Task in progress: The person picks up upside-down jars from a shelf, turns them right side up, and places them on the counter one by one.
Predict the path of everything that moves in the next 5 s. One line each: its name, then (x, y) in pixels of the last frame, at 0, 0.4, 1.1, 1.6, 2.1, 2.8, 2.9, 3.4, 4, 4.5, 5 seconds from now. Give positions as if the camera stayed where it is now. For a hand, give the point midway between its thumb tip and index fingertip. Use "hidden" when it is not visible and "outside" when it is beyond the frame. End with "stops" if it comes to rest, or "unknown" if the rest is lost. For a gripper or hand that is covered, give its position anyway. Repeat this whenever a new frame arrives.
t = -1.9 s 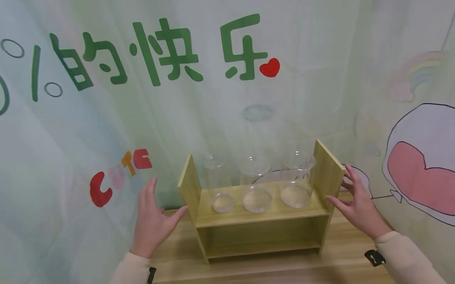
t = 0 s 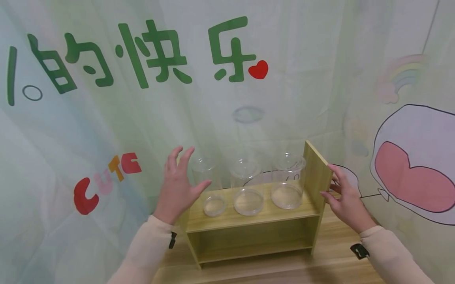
narrow clear plastic jar: (209, 187) (209, 187) (209, 187) (207, 189) (208, 192) (206, 201) (207, 203) (213, 214) (218, 222) (223, 229) (228, 235)
left hand: (195, 165) (201, 167) (206, 170) (204, 172) (202, 172) (198, 182) (198, 184) (199, 195) (198, 203) (202, 213) (206, 219)

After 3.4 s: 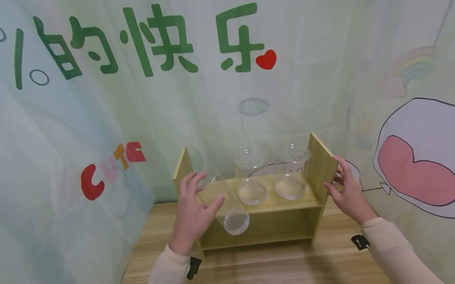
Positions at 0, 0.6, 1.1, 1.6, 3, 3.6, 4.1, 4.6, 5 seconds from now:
narrow clear plastic jar: (223, 202) (227, 210) (232, 217) (236, 222) (246, 237) stops
left hand: (208, 184) (207, 192) (210, 201) (214, 207) (222, 222) (220, 225) stops
right hand: (319, 170) (319, 170) (319, 170) (320, 169) (322, 197) (307, 214) (284, 228) (270, 243) (267, 244)

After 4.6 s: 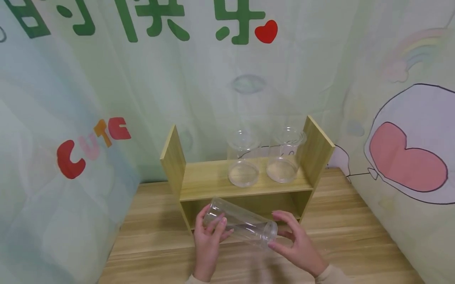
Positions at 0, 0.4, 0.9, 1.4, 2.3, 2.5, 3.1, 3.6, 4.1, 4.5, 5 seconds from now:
narrow clear plastic jar: (240, 222) (240, 223) (238, 223) (237, 221) (241, 218) (242, 217) (245, 217) (244, 224) (244, 229) (242, 231) (239, 237)
left hand: (210, 211) (209, 212) (207, 214) (206, 215) (210, 218) (211, 219) (200, 213) (189, 205) (179, 194) (169, 187) (164, 174)
right hand: (261, 227) (258, 228) (257, 227) (257, 224) (260, 219) (261, 218) (260, 215) (255, 220) (247, 224) (242, 226) (234, 230)

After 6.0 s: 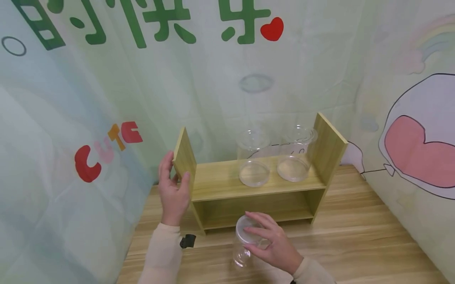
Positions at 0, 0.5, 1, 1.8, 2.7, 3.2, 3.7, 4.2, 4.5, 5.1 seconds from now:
right hand: (235, 236) (234, 238) (232, 240) (232, 241) (233, 243) (232, 246) (231, 248) (231, 248) (231, 248) (234, 238)

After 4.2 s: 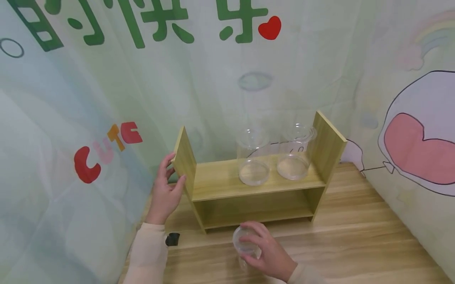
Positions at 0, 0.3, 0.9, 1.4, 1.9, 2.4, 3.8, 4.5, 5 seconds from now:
right hand: (232, 247) (231, 247) (234, 237) (242, 220) (247, 209) (251, 190) (245, 155) (238, 151) (237, 152)

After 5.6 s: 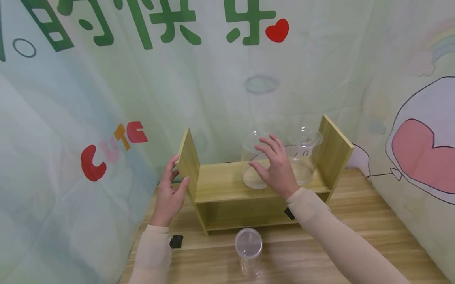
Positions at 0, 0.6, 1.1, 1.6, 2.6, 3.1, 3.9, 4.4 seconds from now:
wide clear plastic jar: (257, 159) (258, 159) (260, 157) (263, 156) (271, 160) (275, 163) (281, 166) (286, 172)
right hand: (244, 156) (249, 155) (255, 152) (261, 152) (276, 154) (283, 156) (294, 159) (305, 166)

